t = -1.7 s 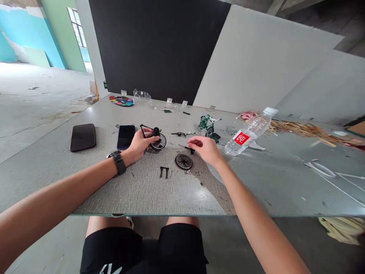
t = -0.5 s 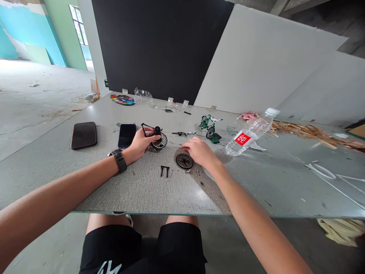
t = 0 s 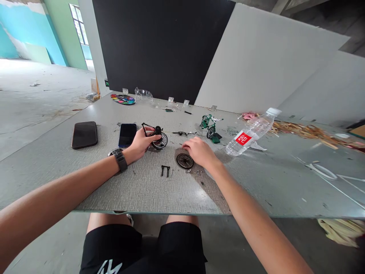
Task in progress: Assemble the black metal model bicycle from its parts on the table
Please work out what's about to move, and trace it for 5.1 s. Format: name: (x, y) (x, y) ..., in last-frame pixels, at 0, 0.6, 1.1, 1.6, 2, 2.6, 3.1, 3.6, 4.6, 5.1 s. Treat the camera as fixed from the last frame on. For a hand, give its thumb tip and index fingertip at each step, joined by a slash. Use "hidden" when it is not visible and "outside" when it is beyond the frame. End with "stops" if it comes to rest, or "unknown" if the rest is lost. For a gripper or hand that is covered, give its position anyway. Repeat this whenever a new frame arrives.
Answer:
black model bicycle frame with wheel: (157, 136) (157, 136) (157, 137) (157, 136) (157, 136) (154, 132) (154, 133) (153, 132) stops
left hand: (161, 136)/(154, 130) (161, 136)/(154, 130) (161, 136)/(154, 130) (161, 136)/(154, 130) (161, 135)/(154, 130) (159, 131)/(152, 127) (158, 132)/(152, 128) (156, 130)/(148, 126) stops
right hand: (186, 146)/(182, 149) (186, 149)/(182, 150) (186, 146)/(182, 149) (187, 143)/(182, 145) (185, 139)/(185, 140) (168, 129)/(168, 131) (174, 141)/(170, 141) (165, 149)/(163, 149) (157, 146)/(157, 149) (156, 147)/(154, 145)

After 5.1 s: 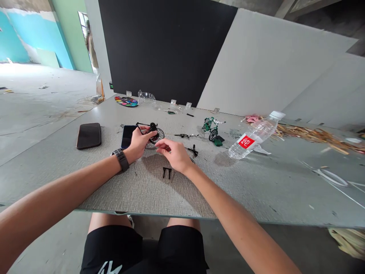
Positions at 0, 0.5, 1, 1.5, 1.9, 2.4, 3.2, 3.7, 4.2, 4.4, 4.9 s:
black model bicycle frame with wheel: (153, 133) (155, 126) (155, 126) (155, 126) (156, 126) (158, 127) (158, 128) (162, 132) stops
left hand: (157, 132)/(149, 128) (157, 125)/(151, 123) (158, 125)/(151, 123) (158, 125)/(151, 124) (159, 125)/(152, 125) (161, 126)/(155, 125) (161, 127)/(155, 125) (165, 130)/(159, 129) stops
right hand: (157, 149)/(155, 147) (157, 147)/(155, 144) (157, 146)/(155, 146) (159, 148)/(155, 148) (156, 146)/(154, 146) (154, 146)/(155, 147) (156, 145)/(156, 145) (157, 145)/(162, 139) stops

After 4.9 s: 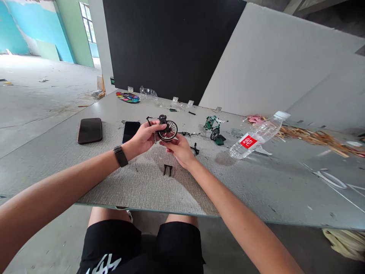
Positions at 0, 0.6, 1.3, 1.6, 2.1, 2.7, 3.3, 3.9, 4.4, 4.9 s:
black model bicycle frame with wheel: (164, 128) (167, 129) (161, 124) (161, 124) (158, 123) (162, 127) (159, 123) stops
left hand: (167, 126)/(160, 124) (169, 127)/(162, 126) (163, 123)/(157, 120) (163, 122)/(156, 120) (161, 121)/(153, 118) (166, 129)/(158, 124) (161, 122)/(154, 119) (162, 123)/(155, 120) (160, 120)/(153, 118) (159, 120)/(153, 118)
right hand: (162, 142)/(166, 136) (160, 144)/(161, 141) (163, 139)/(172, 137) (163, 139)/(172, 136) (163, 138)/(173, 139) (163, 137)/(171, 140) (178, 131)/(178, 133) (167, 145)/(170, 149) (170, 136)/(168, 139) (169, 144)/(168, 144)

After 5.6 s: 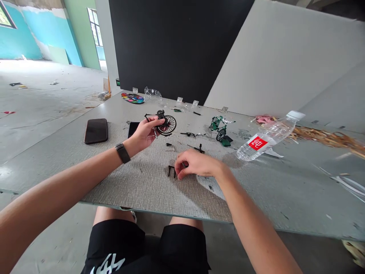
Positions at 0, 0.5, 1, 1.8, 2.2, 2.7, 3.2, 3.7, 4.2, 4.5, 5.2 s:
black model bicycle frame with wheel: (163, 123) (162, 122) (162, 124) (162, 123) (162, 124) (162, 123) (165, 123) (169, 128) (171, 131) (171, 131) (174, 137)
left hand: (165, 120)/(158, 119) (164, 121)/(158, 119) (164, 122)/(158, 119) (164, 122)/(158, 119) (165, 122)/(159, 119) (165, 122)/(159, 120) (165, 121)/(161, 120) (169, 126)/(164, 123) (171, 129)/(165, 125) (172, 130)/(165, 126) (175, 134)/(171, 130)
right hand: (177, 178)/(179, 177) (175, 154)/(178, 155) (172, 147)/(174, 150) (174, 144)/(178, 141) (175, 143)/(179, 141) (172, 149)/(177, 151) (166, 145)/(165, 145) (163, 146)/(164, 146) (162, 147)/(164, 150) (161, 147)/(163, 150) (160, 150)/(162, 150)

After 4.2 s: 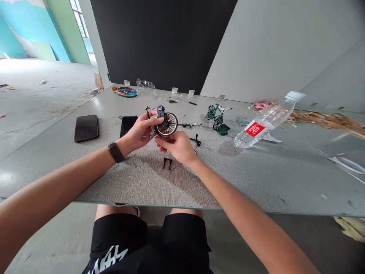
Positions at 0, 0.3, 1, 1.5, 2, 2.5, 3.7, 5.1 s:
black model bicycle frame with wheel: (163, 122) (164, 122) (166, 128) (166, 128) (167, 129) (166, 129) (165, 132) (162, 132)
left hand: (163, 120)/(157, 116) (164, 120)/(157, 117) (168, 125)/(163, 121) (168, 126)/(163, 120) (167, 126)/(163, 120) (168, 127)/(163, 121) (167, 129)/(163, 124) (165, 130)/(160, 125)
right hand: (154, 139)/(157, 143) (154, 140)/(157, 143) (153, 143)/(156, 143) (154, 143)/(156, 145) (154, 144)/(156, 144) (153, 144)/(155, 143) (156, 151)/(154, 150) (174, 137)/(172, 138)

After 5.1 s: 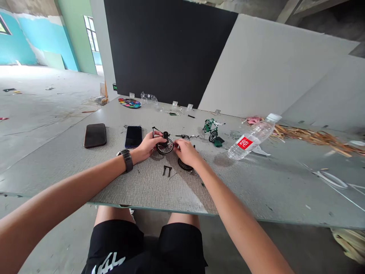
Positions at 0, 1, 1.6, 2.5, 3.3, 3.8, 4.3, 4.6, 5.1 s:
black model bicycle frame with wheel: (164, 142) (166, 140) (166, 141) (167, 141) (169, 140) (172, 138) stops
left hand: (167, 140)/(162, 136) (170, 139)/(166, 133) (170, 140)/(165, 134) (172, 138)/(167, 135) (172, 137)/(169, 133) (162, 125)/(172, 133) (174, 149)/(177, 131) (175, 142)/(173, 138) (173, 141)/(170, 138)
right hand: (174, 147)/(171, 147) (177, 140)/(176, 140) (186, 143)/(185, 144) (190, 139)/(189, 141) (170, 142)/(172, 142) (174, 138)/(174, 137) (176, 137)/(175, 135) (174, 139)/(175, 136) (173, 139)/(174, 133)

